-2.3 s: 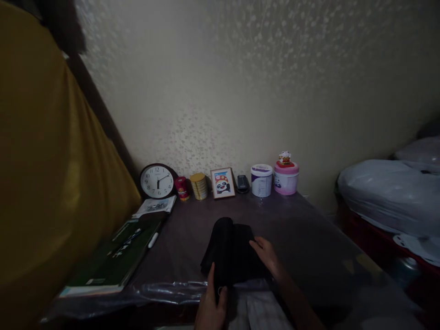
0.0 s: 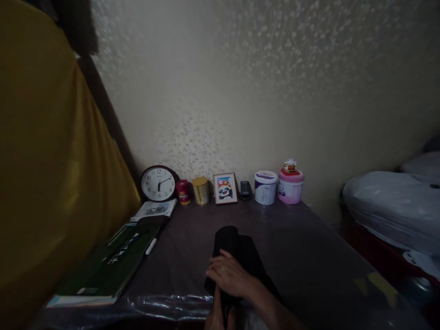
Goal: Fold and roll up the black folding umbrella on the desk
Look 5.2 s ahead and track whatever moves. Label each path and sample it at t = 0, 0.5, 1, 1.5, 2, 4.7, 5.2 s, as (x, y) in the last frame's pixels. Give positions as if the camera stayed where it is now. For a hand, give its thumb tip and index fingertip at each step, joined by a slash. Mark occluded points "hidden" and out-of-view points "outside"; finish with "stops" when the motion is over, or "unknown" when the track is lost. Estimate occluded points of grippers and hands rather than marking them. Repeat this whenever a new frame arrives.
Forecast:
black folding umbrella: (228, 258) (228, 266) (230, 268) (229, 267) (226, 266) hidden (228, 267)
right hand: (210, 274)/(205, 282) (240, 261)/(232, 259) (263, 250)/(258, 251) (251, 246)/(248, 248) (227, 240)/(230, 232) unknown

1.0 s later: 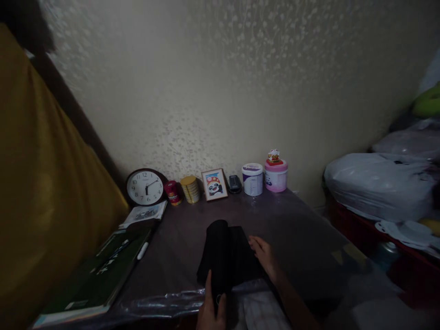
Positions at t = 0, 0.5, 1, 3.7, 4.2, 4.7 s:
right hand: (250, 238)/(247, 239) (239, 235)/(238, 237) (217, 233)/(220, 225) unknown

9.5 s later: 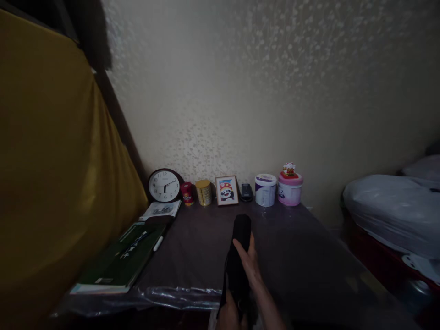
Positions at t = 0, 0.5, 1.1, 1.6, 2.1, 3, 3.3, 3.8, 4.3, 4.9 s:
black folding umbrella: (238, 263) (239, 268) (242, 269) (238, 270) (233, 271) (237, 264) (240, 266) (242, 266) (238, 262) (236, 261)
left hand: (250, 315)/(233, 290) (254, 312)/(244, 295) (229, 269)/(223, 259) (231, 260)/(229, 249) (214, 248)/(222, 257) unknown
right hand: (237, 239)/(249, 230) (239, 241)/(248, 235) (239, 244)/(248, 238) (235, 247)/(243, 240) (232, 248)/(236, 243) (234, 243)/(245, 233) (241, 245)/(245, 239) (241, 244)/(247, 237) (239, 246)/(246, 232) (241, 248)/(240, 250)

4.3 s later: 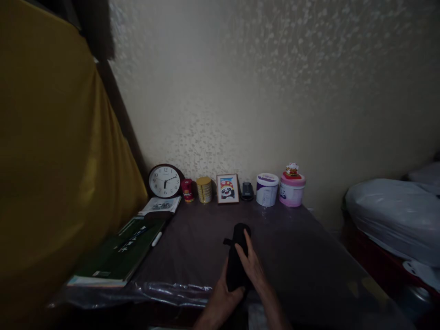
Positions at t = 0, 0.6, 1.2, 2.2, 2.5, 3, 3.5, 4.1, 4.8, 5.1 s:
black folding umbrella: (237, 260) (235, 260) (234, 256) (245, 269) (243, 271) (240, 270) (240, 271) (240, 267) (238, 267) (241, 269)
left hand: (244, 288)/(233, 255) (232, 288)/(226, 256) (230, 281)/(225, 262) (232, 288)/(236, 265) (233, 294)/(236, 264) (234, 305)/(230, 267) (220, 305)/(232, 270) (226, 299)/(221, 264) (230, 297)/(222, 265) (217, 312)/(231, 275)
right hand: (239, 245)/(246, 231) (241, 246)/(240, 248) (243, 264)/(241, 270) (235, 256)/(235, 260) (235, 255)/(233, 262) (249, 245)/(244, 246) (240, 256)/(239, 259) (260, 260)/(256, 259) (251, 263)/(245, 263) (269, 253)/(264, 252)

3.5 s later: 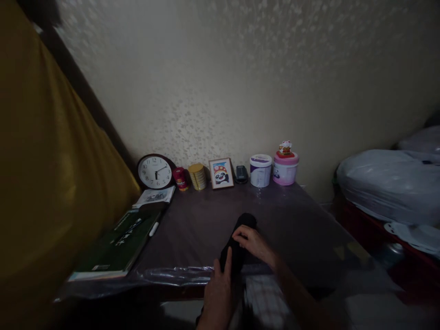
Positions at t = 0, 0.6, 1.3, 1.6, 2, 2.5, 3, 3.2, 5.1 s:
black folding umbrella: (236, 250) (236, 246) (234, 247) (238, 248) (238, 247) (235, 246) (236, 247) (237, 247) (222, 242)
left hand: (219, 281)/(229, 249) (224, 276)/(218, 246) (228, 273)/(219, 246) (216, 287)/(228, 254) (220, 290)/(226, 258) (217, 282)/(215, 250) (223, 260)/(225, 272) (228, 258)/(232, 279) (209, 248)/(216, 282)
right hand: (236, 237)/(234, 239) (255, 238)/(252, 237) (246, 242)/(241, 242) (264, 230)/(259, 230) (270, 229)/(269, 230) (270, 231)/(267, 230) stops

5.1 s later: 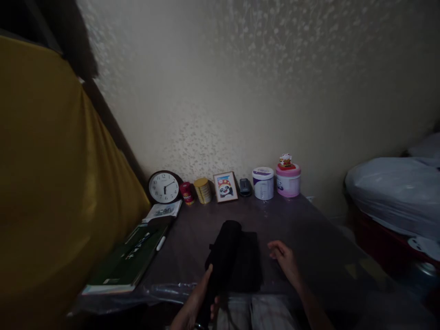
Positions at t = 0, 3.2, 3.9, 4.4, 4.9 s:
black folding umbrella: (225, 257) hidden (224, 243) (234, 249) (240, 252)

